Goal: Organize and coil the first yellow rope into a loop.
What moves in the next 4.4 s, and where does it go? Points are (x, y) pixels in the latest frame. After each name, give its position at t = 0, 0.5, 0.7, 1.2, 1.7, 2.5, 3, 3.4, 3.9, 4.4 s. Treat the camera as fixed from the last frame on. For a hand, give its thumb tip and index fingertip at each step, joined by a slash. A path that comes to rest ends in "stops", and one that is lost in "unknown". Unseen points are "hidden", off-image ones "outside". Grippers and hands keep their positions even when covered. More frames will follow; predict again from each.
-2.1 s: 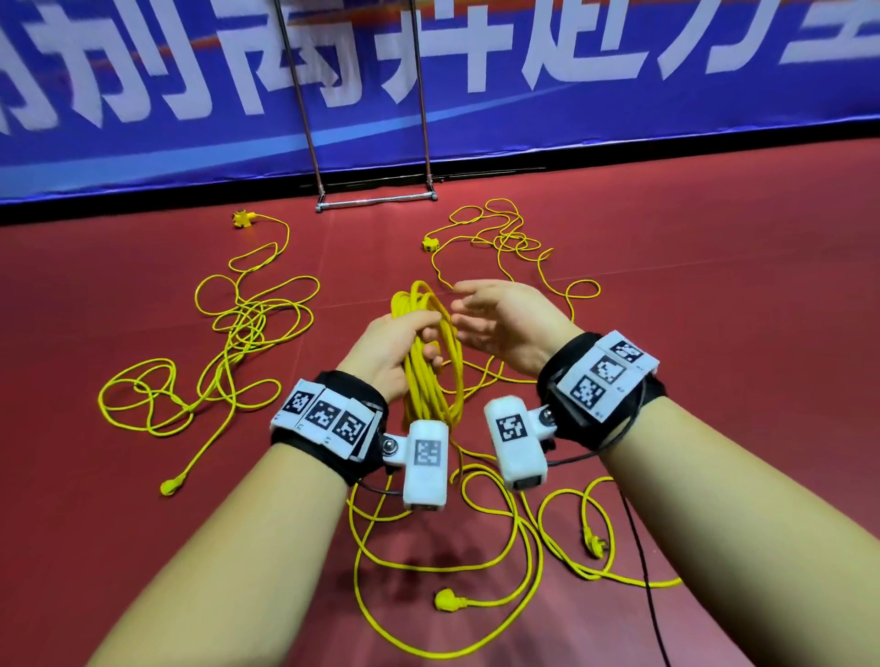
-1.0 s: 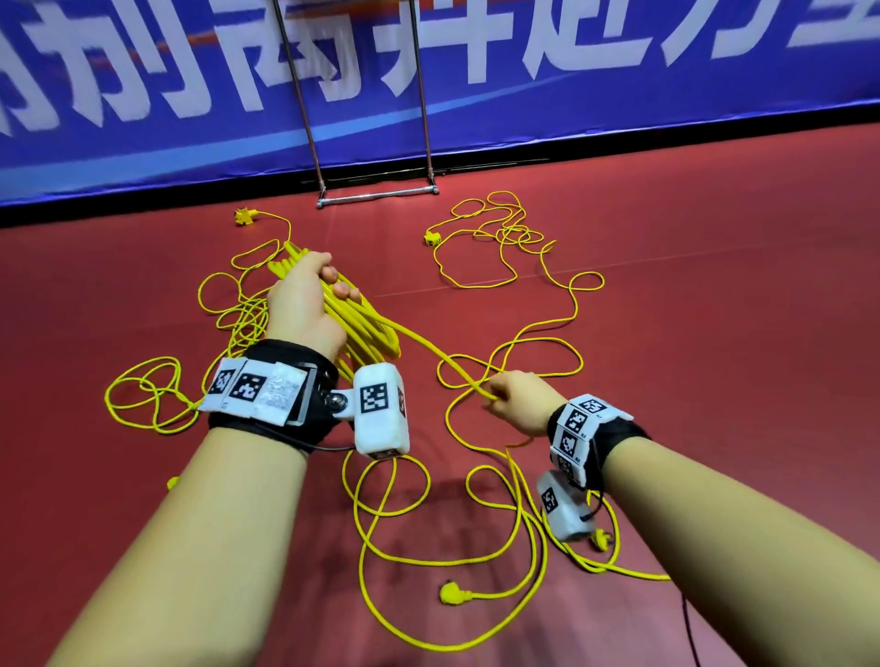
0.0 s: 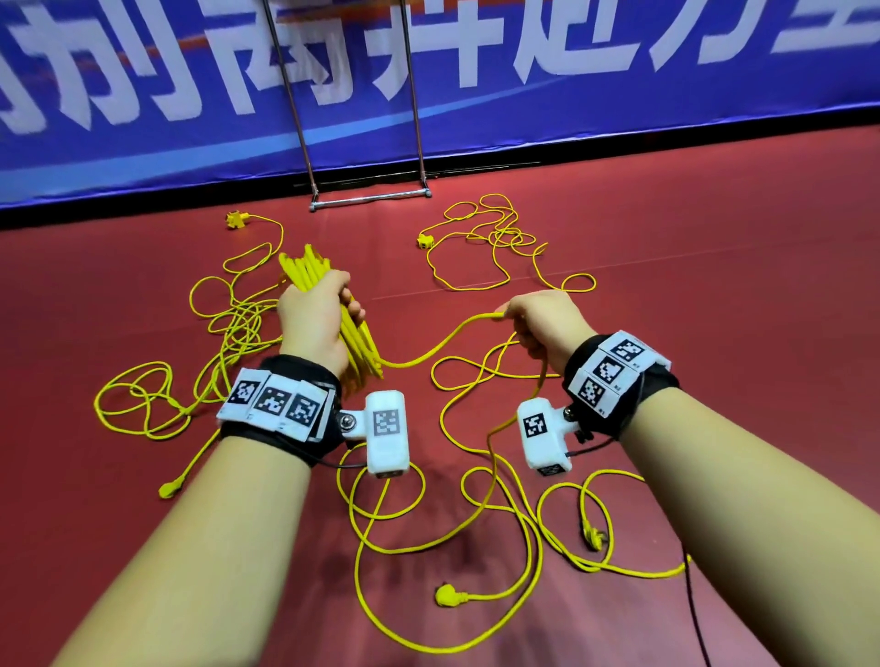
yellow power cord: (349, 327) (366, 325) (403, 335) (417, 353) (412, 354) (414, 354) (415, 367) (383, 344) (352, 288) (345, 289)
left hand: (349, 279)/(340, 285) (376, 281)/(363, 284) (414, 290)/(404, 293) (433, 311)/(437, 307) (437, 322)/(438, 322) (430, 300)/(439, 308) (430, 310)/(436, 319) (370, 290)/(376, 302) (338, 233)/(322, 246) (333, 234)/(314, 244)
right hand: (506, 316)/(498, 315) (493, 326)/(486, 325) (481, 315)/(473, 304) (446, 321)/(430, 319) (433, 292)/(418, 309) (438, 305)/(436, 304) (429, 336)/(431, 323) (415, 354)/(414, 338) (448, 368)/(453, 372) (482, 339)/(506, 350)

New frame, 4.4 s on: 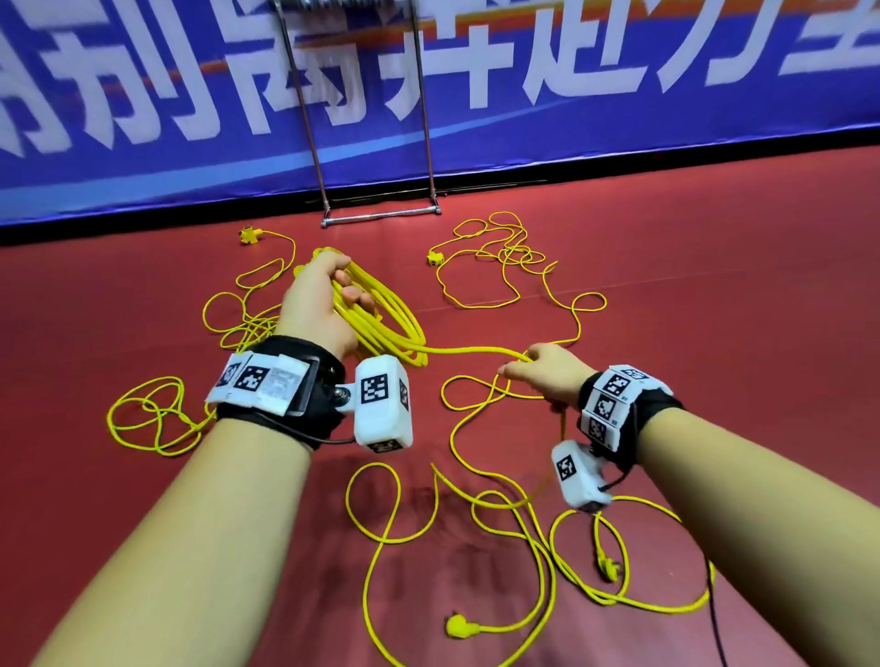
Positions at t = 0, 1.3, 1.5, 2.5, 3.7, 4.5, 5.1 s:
yellow power cord: (363, 315) (420, 335) (401, 323) (417, 343) (432, 355) (402, 347) (356, 313)
left hand: (353, 262)/(335, 273) (439, 285)/(448, 288) (401, 271)/(402, 270) (437, 295)/(436, 301) (467, 335)/(470, 317) (409, 306)/(402, 306) (341, 266)/(326, 271)
right hand: (498, 365)/(521, 376) (451, 335)/(428, 308) (452, 349)/(439, 337) (466, 311)/(461, 305) (469, 316)/(445, 300) (429, 383)/(428, 373) (460, 427)/(463, 428)

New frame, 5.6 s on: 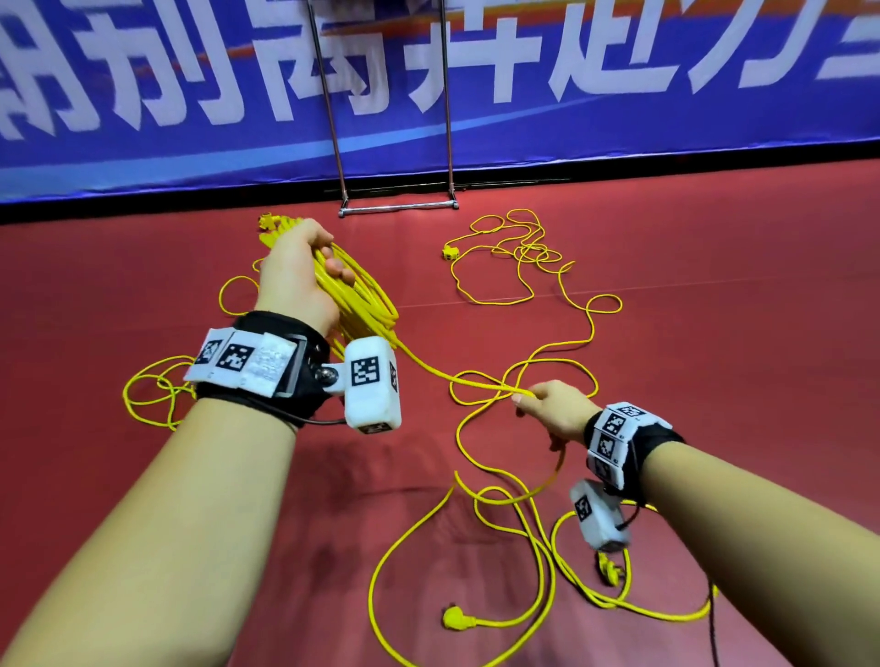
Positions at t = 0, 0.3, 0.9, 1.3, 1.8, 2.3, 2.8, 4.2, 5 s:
yellow power cord: (352, 294) (371, 304) (423, 335) (423, 341) (405, 325) (415, 346) (437, 358) (377, 317) (354, 312)
left hand: (335, 240)/(316, 246) (377, 258)/(357, 261) (442, 293)/(437, 294) (445, 298)/(439, 295) (403, 282)/(402, 287) (424, 286)/(418, 300) (460, 300)/(460, 310) (355, 269)/(335, 278) (350, 265)/(341, 272)
right hand: (513, 394)/(521, 418) (523, 348)/(508, 351) (471, 314)/(473, 307) (465, 350)/(429, 299) (458, 380)/(450, 380) (449, 317)/(446, 311) (452, 316)/(449, 312) (498, 399)/(501, 397) (526, 355)/(544, 385)

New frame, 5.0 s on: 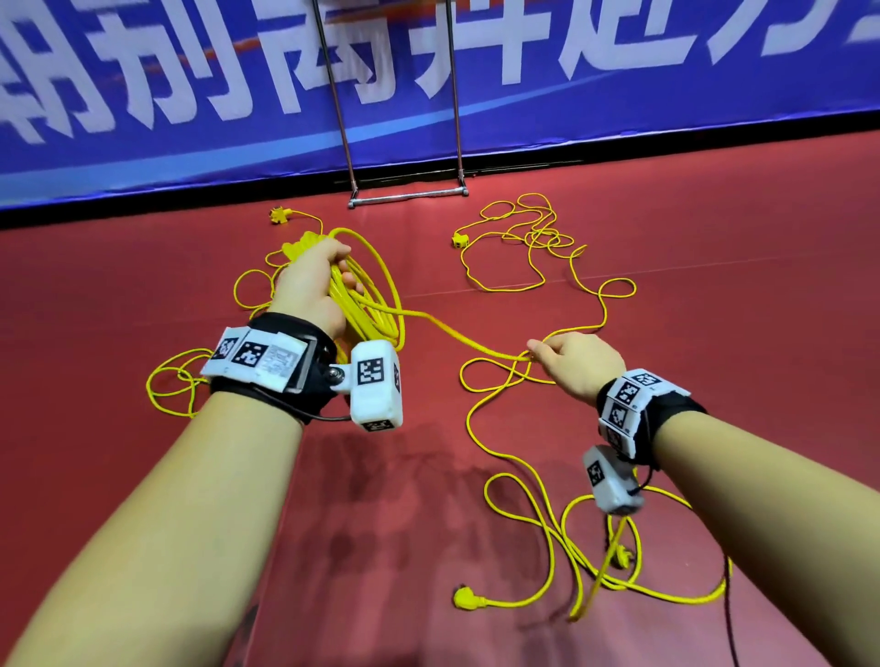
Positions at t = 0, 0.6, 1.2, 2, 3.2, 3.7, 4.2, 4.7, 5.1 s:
yellow power cord: (356, 300) (358, 297) (420, 321) (432, 336) (418, 332) (430, 336) (431, 340) (433, 349) (406, 325)
left hand: (350, 253)/(341, 260) (347, 252)/(330, 258) (429, 277)/(420, 278) (459, 287)/(454, 301) (429, 298)/(419, 304) (439, 295)/(433, 302) (444, 294)/(432, 305) (462, 314)/(446, 320) (402, 283)/(397, 288)
right hand: (530, 340)/(550, 370) (543, 381)/(557, 388) (509, 301)/(517, 310) (456, 310)/(449, 300) (452, 326)/(438, 321) (452, 378)/(454, 368) (439, 362)/(458, 370) (439, 329)/(448, 353) (473, 398)/(478, 399)

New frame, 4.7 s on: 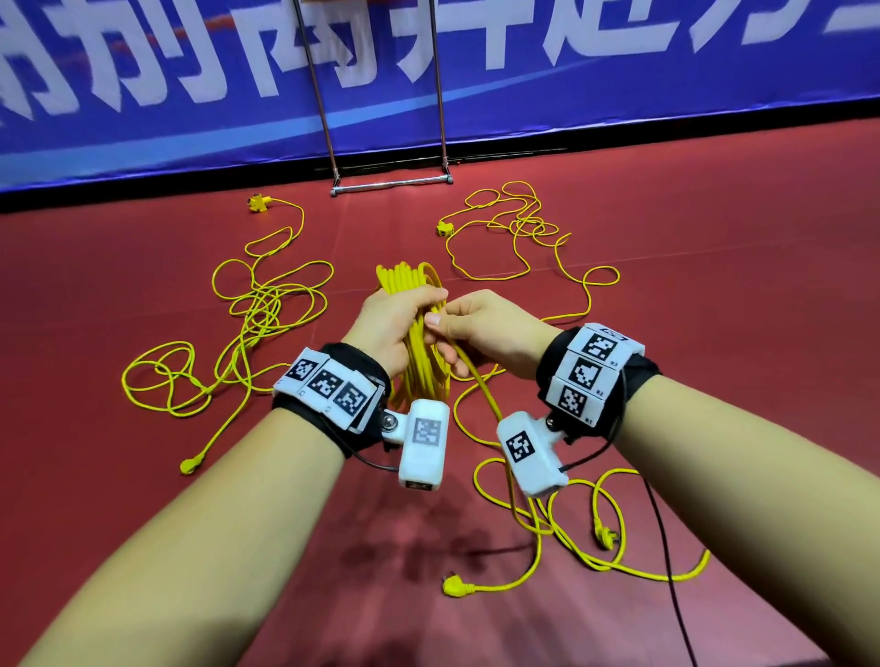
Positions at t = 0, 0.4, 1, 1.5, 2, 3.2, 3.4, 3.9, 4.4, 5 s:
yellow power cord: (419, 337) (391, 313) (359, 293) (402, 311) (428, 323) (396, 319) (392, 326) (433, 342) (429, 347) (416, 339)
left hand: (449, 300)/(432, 307) (386, 269)/(381, 274) (350, 241)/(333, 245) (408, 271)/(395, 269) (447, 286)/(438, 283) (410, 276)/(409, 276) (406, 273)/(403, 280) (457, 283)/(454, 290) (452, 300)/(451, 300) (425, 288)/(430, 301)
right hand: (425, 315)/(435, 340) (461, 386)/(465, 386) (512, 392)/(542, 402) (516, 317)/(507, 318) (517, 321)/(517, 315) (463, 346)/(448, 342) (474, 304)/(468, 300) (457, 295)/(447, 283) (449, 338)/(415, 289) (440, 331)/(437, 327)

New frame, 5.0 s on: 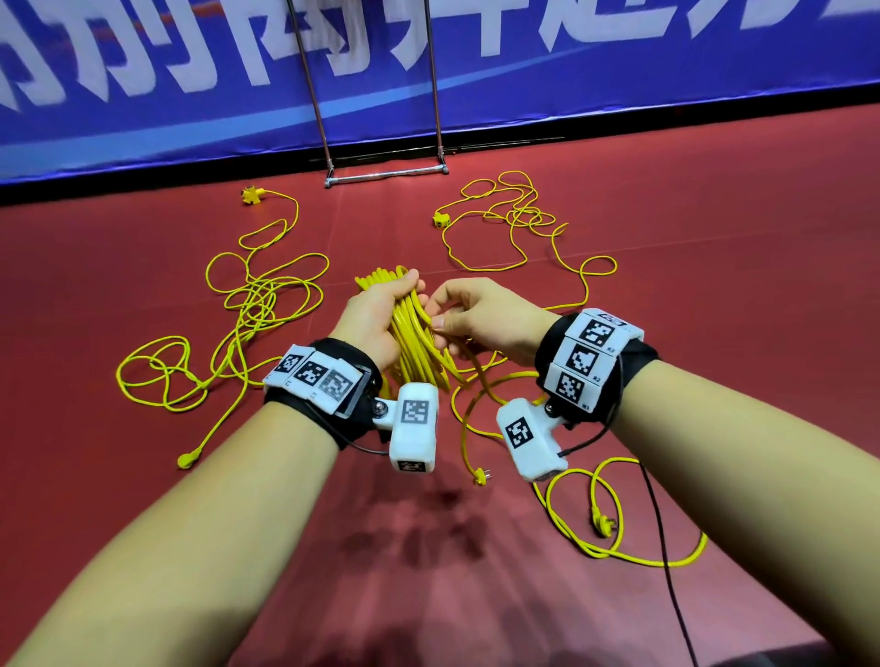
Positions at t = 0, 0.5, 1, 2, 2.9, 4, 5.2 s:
yellow power cord: (413, 330) (391, 315) (339, 294) (380, 298) (375, 292) (432, 338) (417, 321)
left hand: (421, 279)/(427, 291) (380, 264)/(376, 268) (324, 235)/(312, 247) (384, 260)/(373, 260) (370, 250)/(356, 252) (464, 296)/(465, 286) (434, 282)/(430, 284)
right hand: (437, 322)/(434, 317) (475, 355)/(474, 352) (497, 377)/(514, 398) (499, 305)/(493, 308) (545, 367)/(539, 373) (475, 306)/(459, 278) (469, 354)/(458, 338)

